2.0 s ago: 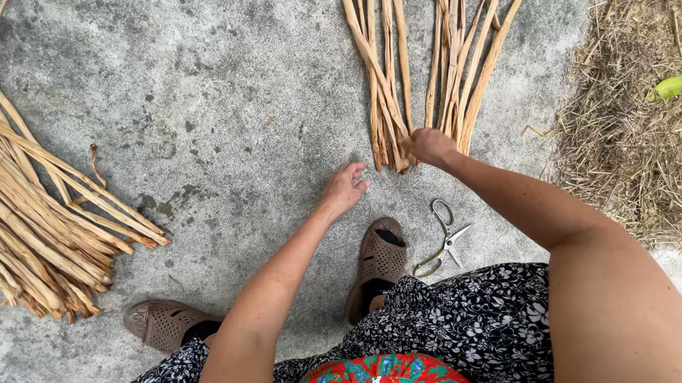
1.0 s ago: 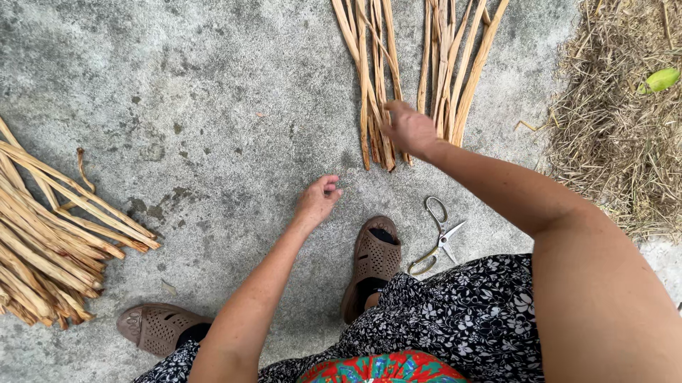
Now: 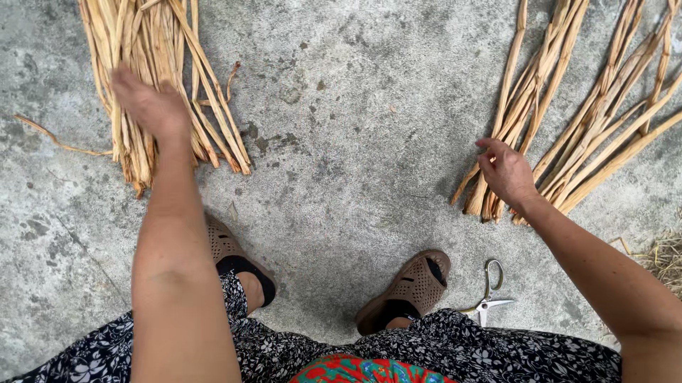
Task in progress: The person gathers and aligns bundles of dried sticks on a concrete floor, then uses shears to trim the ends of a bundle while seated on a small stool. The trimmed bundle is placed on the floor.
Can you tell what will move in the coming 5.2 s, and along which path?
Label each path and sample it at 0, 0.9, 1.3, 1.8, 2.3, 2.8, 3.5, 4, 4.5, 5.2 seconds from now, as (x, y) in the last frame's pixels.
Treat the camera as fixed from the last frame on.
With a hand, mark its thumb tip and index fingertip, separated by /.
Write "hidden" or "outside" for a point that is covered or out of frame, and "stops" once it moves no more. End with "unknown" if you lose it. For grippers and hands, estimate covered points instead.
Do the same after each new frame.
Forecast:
bundle of dried sticks: (527, 101) (527, 101) (527, 101) (527, 101) (527, 101) (527, 101) (527, 101) (527, 101) (527, 101) (534, 125)
bundle of dried sticks: hidden (174, 36) (352, 63) (371, 29) (384, 92) (487, 70) (489, 102) (483, 108) stops
left hand: (161, 67)/(118, 59) (217, 52)/(217, 42) (382, 136)/(384, 127) (386, 74)/(372, 24) (400, 123)/(394, 115) (461, 40)/(451, 35) (421, 126)/(412, 115) (413, 159)/(407, 159) (421, 181)/(425, 155) (419, 198)/(426, 164)
right hand: (482, 156)/(480, 144) (447, 152)/(444, 145) (380, 167)/(386, 130) (370, 137)/(374, 127) (363, 140)/(365, 116) (399, 184)/(395, 189) (419, 167)/(426, 171) (433, 172)/(454, 165) (439, 180)/(448, 198) (486, 144)/(497, 132)

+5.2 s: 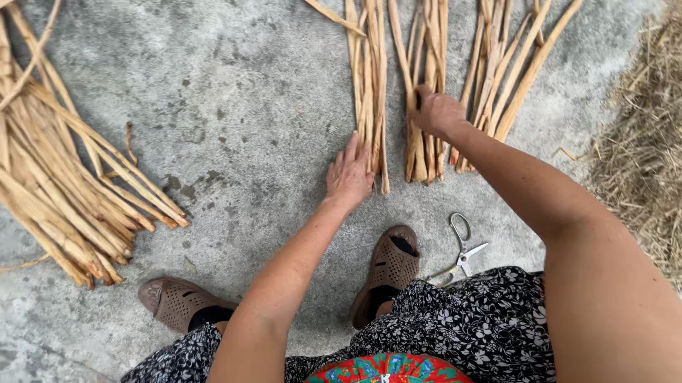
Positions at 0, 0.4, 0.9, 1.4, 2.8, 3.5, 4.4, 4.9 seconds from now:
bundle of dried sticks: (426, 80) (369, 102) stops
bundle of dried sticks: (369, 80) (359, 72) (370, 100) stops
bundle of dried sticks: hidden hidden hidden (40, 156) (17, 109) (103, 74) (287, 98) (310, 111)
left hand: (370, 179)/(364, 144) (201, 121)/(197, 83) (41, 201)/(5, 183) (93, 160)/(43, 162) outside (228, 105)/(229, 100) (249, 21)/(251, 13) (191, 67)/(195, 56)
right hand: (409, 106)/(416, 90) (378, 98)/(379, 84) (389, 111)/(387, 90) (371, 141)/(368, 130) (125, 197)/(128, 96) (220, 140)/(227, 131) (332, 139)/(333, 140) (356, 132)/(360, 131)

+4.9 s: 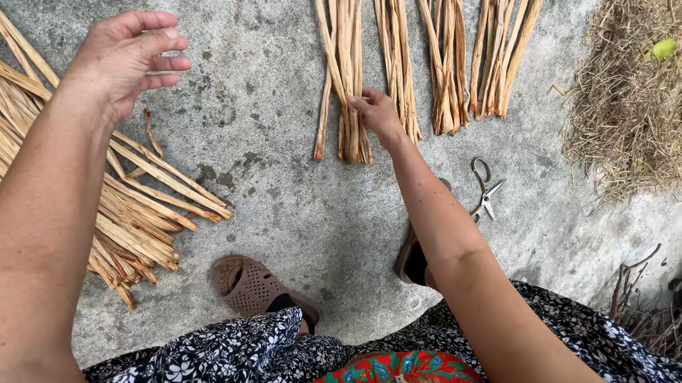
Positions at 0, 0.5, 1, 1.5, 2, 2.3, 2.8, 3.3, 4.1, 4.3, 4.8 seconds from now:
bundle of dried sticks: (345, 64) (347, 69) (349, 65) (361, 60) (349, 40) stops
bundle of dried sticks: hidden hidden hidden hidden hidden hidden (4, 161) (44, 122) (39, 34) (59, 14) (303, 47)
left hand: (175, 35)/(173, 22) (116, 55)/(116, 40) (66, 77)/(68, 63) (57, 88)/(55, 77) (16, 99)/(11, 86) (39, 129)/(12, 127) (36, 156)/(11, 151) (89, 89)/(89, 78) (122, 43)/(102, 3) outside (164, 8)/outside
right hand: (351, 96)/(352, 95) (378, 107)/(384, 100) (375, 132)/(381, 123) (380, 118)/(379, 109) (412, 84)/(427, 61) (384, 107)/(383, 96) (280, 167)/(271, 161) (200, 192)/(191, 140) (236, 143)/(230, 132) (233, 145)/(227, 135) (314, 132)/(317, 124)

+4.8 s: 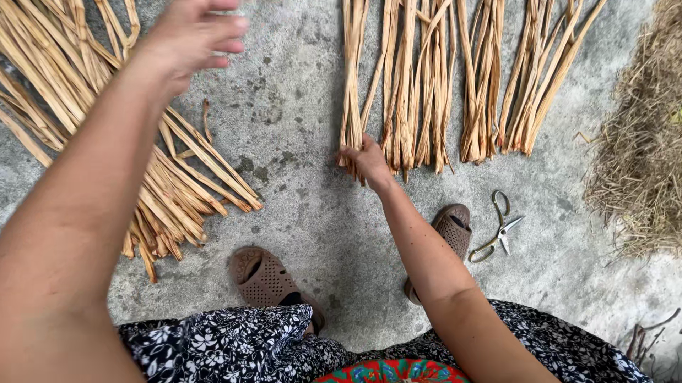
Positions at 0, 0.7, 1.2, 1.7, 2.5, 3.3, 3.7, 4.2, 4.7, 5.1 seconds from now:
bundle of dried sticks: hidden hidden hidden (106, 122) (62, 112) (118, 42) outside (318, 72) (317, 81) (312, 83)
left hand: (244, 23)/(236, 8) (80, 50)/(79, 49) (68, 67)/(64, 61) (140, 130)/(78, 123) (82, 91)/(67, 84) (242, 102)/(222, 74) outside (240, 42)/(231, 30) (294, 132)/(310, 102) (306, 153)/(329, 142)
right hand: (345, 147)/(348, 140) (374, 123)/(383, 114) (365, 120)/(372, 116) (347, 152)/(345, 137) (271, 170)/(269, 151) (246, 153)/(244, 130) (271, 128)/(271, 115) (322, 133)/(334, 126) (345, 125)/(343, 127) (354, 130)/(356, 127)

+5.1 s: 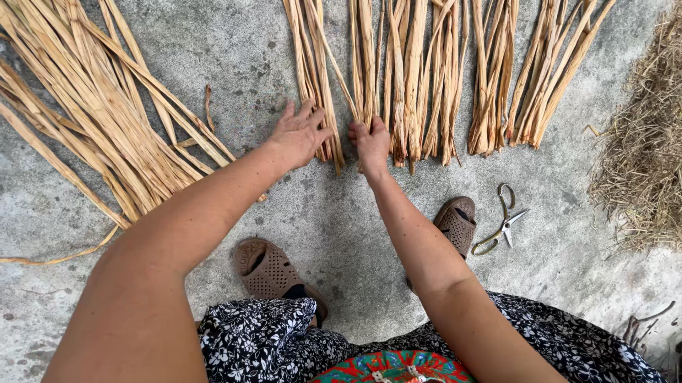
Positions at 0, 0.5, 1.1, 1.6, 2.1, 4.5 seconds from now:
bundle of dried sticks: hidden hidden (130, 115) (105, 114) (130, 112) (242, 35)
left hand: (307, 143)/(331, 132) (133, 106)/(97, 85) (195, 124)/(123, 111) (139, 143)/(110, 130) (176, 131)/(158, 134) unknown
right hand: (356, 119)/(358, 116) (345, 131)/(345, 111) (228, 211)/(218, 172) (245, 194)/(239, 170) (233, 208)/(226, 171) (270, 140)/(277, 126)

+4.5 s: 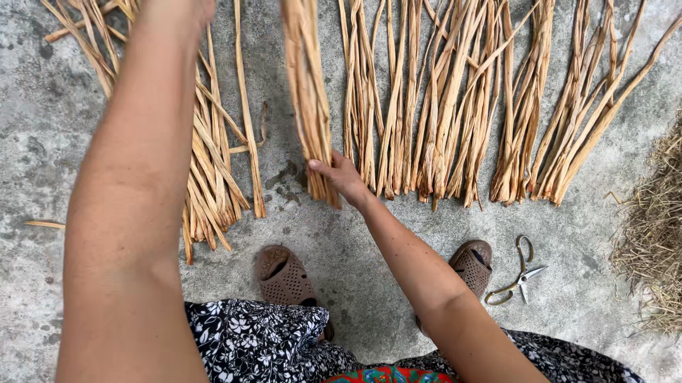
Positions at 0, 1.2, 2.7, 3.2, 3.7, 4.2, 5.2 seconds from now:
bundle of dried sticks: (306, 74) (334, 102) (324, 100) (324, 100) (324, 100) (341, 78) (334, 66)
bundle of dried sticks: hidden hidden (173, 98) (182, 120) (222, 110) (125, 99) (112, 73)
right hand: (310, 164)/(317, 154) (354, 168)/(366, 147) (259, 218)/(252, 180) (273, 207)/(268, 178) (274, 204)/(268, 175) (321, 156)/(324, 139) (281, 192)/(281, 182)

